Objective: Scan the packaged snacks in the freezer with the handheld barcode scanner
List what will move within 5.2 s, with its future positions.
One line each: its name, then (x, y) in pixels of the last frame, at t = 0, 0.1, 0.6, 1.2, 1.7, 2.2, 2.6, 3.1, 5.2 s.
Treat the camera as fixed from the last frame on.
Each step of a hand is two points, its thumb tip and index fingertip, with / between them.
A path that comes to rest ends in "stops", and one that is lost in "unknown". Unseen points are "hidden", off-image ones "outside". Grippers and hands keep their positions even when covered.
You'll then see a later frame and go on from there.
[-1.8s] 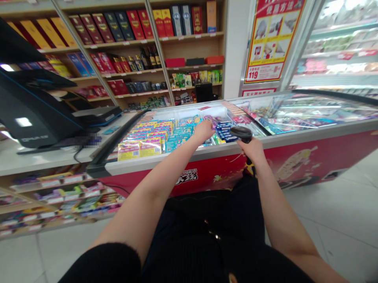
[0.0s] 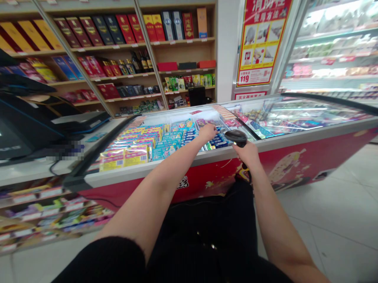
black handheld barcode scanner: (239, 139) (238, 139) (225, 140) (216, 142) (221, 142) (235, 140) (249, 142) (249, 142) (220, 120)
dark blue ice cream packet: (218, 130) (217, 130) (208, 133) (190, 147) (193, 148) (189, 146) (189, 146) hidden hidden
dark blue ice cream packet: hidden hidden hidden hidden hidden hidden (222, 137) (227, 134) (191, 136)
left hand: (217, 132)/(216, 132) (216, 133)/(215, 132) (201, 140)/(200, 140) (192, 152)/(192, 150) (190, 148)/(191, 146) (210, 142)/(209, 141) (224, 145)/(222, 143) (225, 136)/(223, 137) (194, 127)/(191, 126)
right hand: (233, 145)/(237, 147) (233, 145)/(236, 147) (220, 147)/(224, 147) (211, 149)/(215, 149) (215, 148)/(220, 148) (229, 146)/(233, 148) (243, 148)/(246, 149) (243, 147)/(246, 149) (214, 123)/(218, 124)

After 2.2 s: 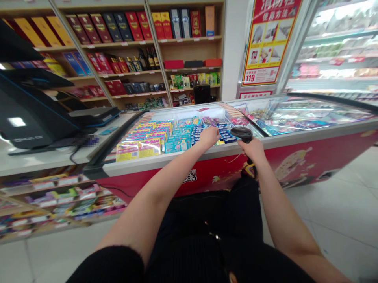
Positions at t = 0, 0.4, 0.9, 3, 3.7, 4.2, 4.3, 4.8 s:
black handheld barcode scanner: (244, 135) (258, 137) (258, 137) (229, 116) (240, 115) (239, 115) (239, 114) (228, 111)
dark blue ice cream packet: hidden (231, 133) (235, 130) (199, 132) hidden hidden hidden hidden
dark blue ice cream packet: hidden hidden hidden (220, 125) (220, 125) (219, 123) (219, 120) (210, 114)
left hand: (219, 137)/(218, 136) (232, 141)/(230, 139) (233, 132)/(231, 133) (203, 123)/(199, 122) (222, 124)/(220, 125) (220, 121)/(219, 122) (218, 119)/(217, 118) (207, 117)/(206, 115)
right hand: (239, 141)/(242, 143) (252, 143)/(254, 144) (252, 142)/(255, 144) (224, 119)/(227, 120) (233, 118)/(237, 119) (233, 118)/(237, 118) (232, 117)/(236, 117) (223, 116)/(226, 116)

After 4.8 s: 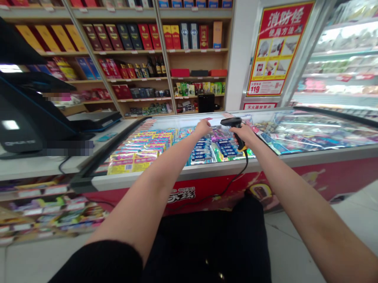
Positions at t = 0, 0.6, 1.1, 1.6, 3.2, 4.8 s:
black handheld barcode scanner: (234, 126) (226, 126) (228, 126) (232, 129) (250, 134) hidden
dark blue ice cream packet: (214, 128) (205, 129) (200, 136) (199, 144) hidden hidden
dark blue ice cream packet: hidden hidden hidden (224, 143) hidden (198, 140)
left hand: (210, 130)/(210, 127) (205, 130)/(203, 126) (200, 135)/(199, 133) (201, 141)/(199, 140) unknown
right hand: (228, 131)/(232, 131) (221, 133)/(225, 133) (222, 132)/(224, 131) (225, 133)/(230, 135) (244, 140)/(249, 140) unknown

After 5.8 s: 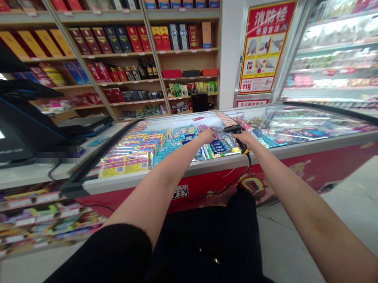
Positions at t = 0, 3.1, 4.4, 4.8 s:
black handheld barcode scanner: (236, 131) (228, 127) (213, 132) (208, 133)
dark blue ice cream packet: (216, 142) (208, 134) (190, 140) (184, 144)
left hand: (214, 138)/(216, 139) (206, 132)/(206, 133) (191, 142)/(193, 140) (188, 145)/(187, 144)
right hand: (230, 137)/(234, 137) (222, 135)/(228, 134) (207, 138)/(213, 141) (204, 140)/(208, 142)

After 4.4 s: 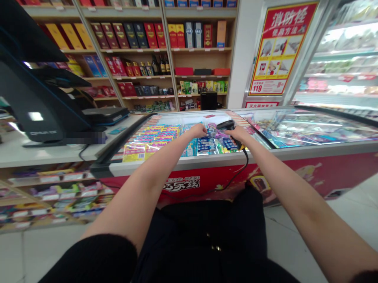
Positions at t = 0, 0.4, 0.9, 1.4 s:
black handheld barcode scanner: (229, 127) (223, 129) (237, 129) (251, 129)
left hand: (205, 136)/(206, 135) (201, 139)/(201, 138) (210, 134)/(209, 132) (227, 139)/(225, 140)
right hand: (223, 133)/(228, 135) (219, 134)/(223, 137) (229, 134)/(236, 136) (243, 135)/(250, 136)

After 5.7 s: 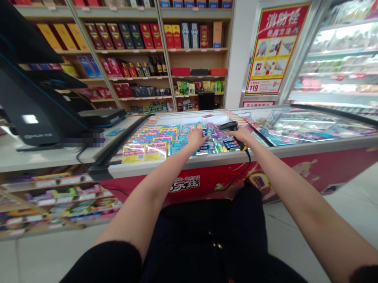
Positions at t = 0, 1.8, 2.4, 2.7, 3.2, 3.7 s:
black handheld barcode scanner: hidden hidden (248, 126) (240, 126) (228, 126) (233, 126)
dark blue ice cream packet: hidden (230, 129) (228, 128) (218, 130) (203, 139) (202, 141)
left hand: (208, 137)/(203, 137) (225, 128)/(222, 131) (223, 129)/(221, 132) (215, 131)/(214, 133) (203, 142)/(202, 141) (203, 143)/(199, 139)

